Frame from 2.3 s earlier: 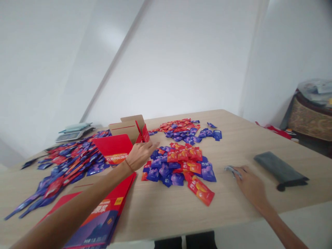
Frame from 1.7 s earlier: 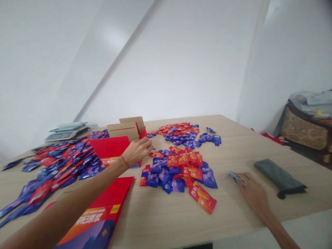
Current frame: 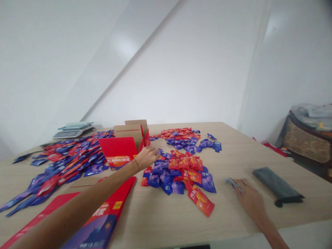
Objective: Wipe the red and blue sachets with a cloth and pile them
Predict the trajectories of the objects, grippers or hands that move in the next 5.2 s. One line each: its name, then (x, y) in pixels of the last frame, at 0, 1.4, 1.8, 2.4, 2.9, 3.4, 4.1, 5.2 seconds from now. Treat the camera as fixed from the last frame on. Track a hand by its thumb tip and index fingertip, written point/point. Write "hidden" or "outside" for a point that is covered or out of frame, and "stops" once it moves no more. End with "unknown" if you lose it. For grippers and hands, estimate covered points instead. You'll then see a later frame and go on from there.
left hand: (157, 156)/(156, 157) (171, 248)/(186, 230) (165, 171)/(172, 166) (172, 205)/(173, 195) (173, 240)/(186, 229) (171, 240)/(185, 228) (171, 239)/(184, 226) (174, 139)/(173, 137)

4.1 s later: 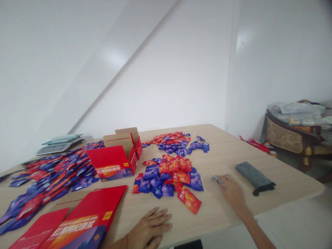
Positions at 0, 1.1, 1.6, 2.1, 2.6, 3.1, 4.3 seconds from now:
red sachet: hidden hidden hidden (161, 135) (157, 213) (150, 226) (144, 237)
left hand: (160, 241)/(173, 227) (165, 144)/(164, 142) (165, 143)/(164, 141) (160, 132)/(159, 131) (161, 192)/(160, 190) (148, 207)/(152, 207) outside

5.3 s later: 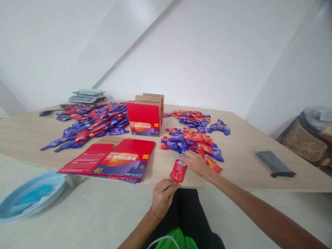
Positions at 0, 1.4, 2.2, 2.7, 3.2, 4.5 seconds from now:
small grey cloth: (181, 158) (171, 156) (185, 145) (236, 156) stops
red sachet: (178, 171) (170, 171) (172, 170) (174, 160) hidden hidden
left hand: (176, 187)/(180, 187) (167, 186)/(171, 185) (169, 186)/(171, 186) (180, 166)/(176, 164) unknown
right hand: (185, 160)/(182, 159) (172, 161)/(169, 161) (191, 150)/(187, 148) (239, 156)/(237, 157) stops

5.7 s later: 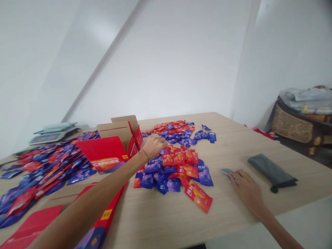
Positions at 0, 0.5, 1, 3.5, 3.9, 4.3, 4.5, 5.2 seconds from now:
small grey cloth: (228, 173) (228, 173) (228, 173) hidden (226, 175) (228, 176) (228, 176) (220, 172)
red sachet: hidden hidden hidden (158, 125) (157, 128) (153, 211) (151, 231) (148, 235)
left hand: (163, 144)/(162, 148) (163, 140)/(164, 142) (165, 165)/(166, 167) (159, 126)/(158, 125) (153, 128)/(156, 123) (152, 190)/(156, 188) (151, 210)/(158, 207) outside

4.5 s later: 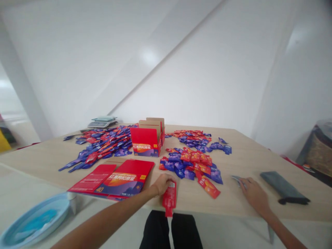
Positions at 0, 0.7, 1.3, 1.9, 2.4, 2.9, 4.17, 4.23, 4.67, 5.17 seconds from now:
small grey cloth: (237, 179) (230, 173) (167, 193) (165, 199) (175, 171) (173, 176) (182, 175) (191, 173) (236, 180) (235, 179)
red sachet: (170, 196) (172, 193) (173, 195) (174, 190) (171, 194) (170, 194) (169, 193) (170, 190) (174, 210) (174, 207)
left hand: (171, 182)/(176, 183) (171, 214)/(173, 211) (167, 215)/(172, 213) (168, 213)/(171, 213) (165, 211)/(169, 212) (163, 210)/(164, 208) (158, 206)/(164, 205) (155, 199)/(161, 198) (166, 188)/(165, 189) unknown
right hand: (241, 183)/(238, 181) (232, 173)/(231, 173) (169, 196)/(168, 198) (167, 201)/(166, 202) (179, 175)/(177, 173) (177, 177)/(173, 175) (187, 178)/(185, 176) (195, 175)/(193, 174) (238, 181)/(238, 181) (238, 181)/(238, 181)

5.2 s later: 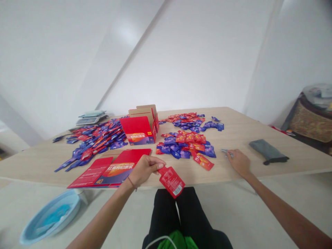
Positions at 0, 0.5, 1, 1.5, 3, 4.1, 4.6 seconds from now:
red sachet: (171, 185) (170, 183) (172, 157) (174, 138) (179, 142) stops

